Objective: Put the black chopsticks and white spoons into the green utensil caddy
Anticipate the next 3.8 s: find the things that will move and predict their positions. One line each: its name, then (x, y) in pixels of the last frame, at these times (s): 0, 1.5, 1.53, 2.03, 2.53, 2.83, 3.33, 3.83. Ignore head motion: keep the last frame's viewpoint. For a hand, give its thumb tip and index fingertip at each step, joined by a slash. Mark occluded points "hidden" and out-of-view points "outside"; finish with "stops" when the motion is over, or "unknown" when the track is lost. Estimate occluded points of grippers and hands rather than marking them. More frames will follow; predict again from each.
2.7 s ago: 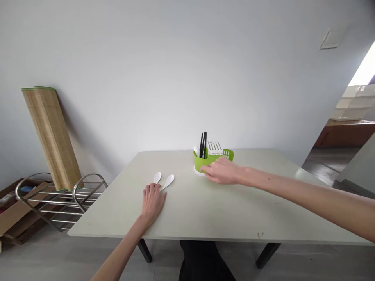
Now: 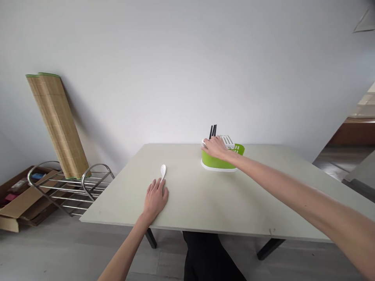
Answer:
white soup spoon: (163, 173) (217, 146) (217, 144) (214, 143) (210, 147) (210, 148) (213, 147) (213, 147)
left hand: (166, 188)/(166, 181) (167, 183)/(168, 188) (165, 183)/(166, 188) (163, 185)/(164, 191) (164, 184)/(164, 190) stops
right hand: (203, 147)/(206, 145) (234, 147)/(227, 146) (234, 144)/(229, 143) (223, 147)/(219, 145) (213, 151)/(211, 150) (210, 150)/(213, 149) (225, 155)/(219, 140) (233, 153)/(224, 139)

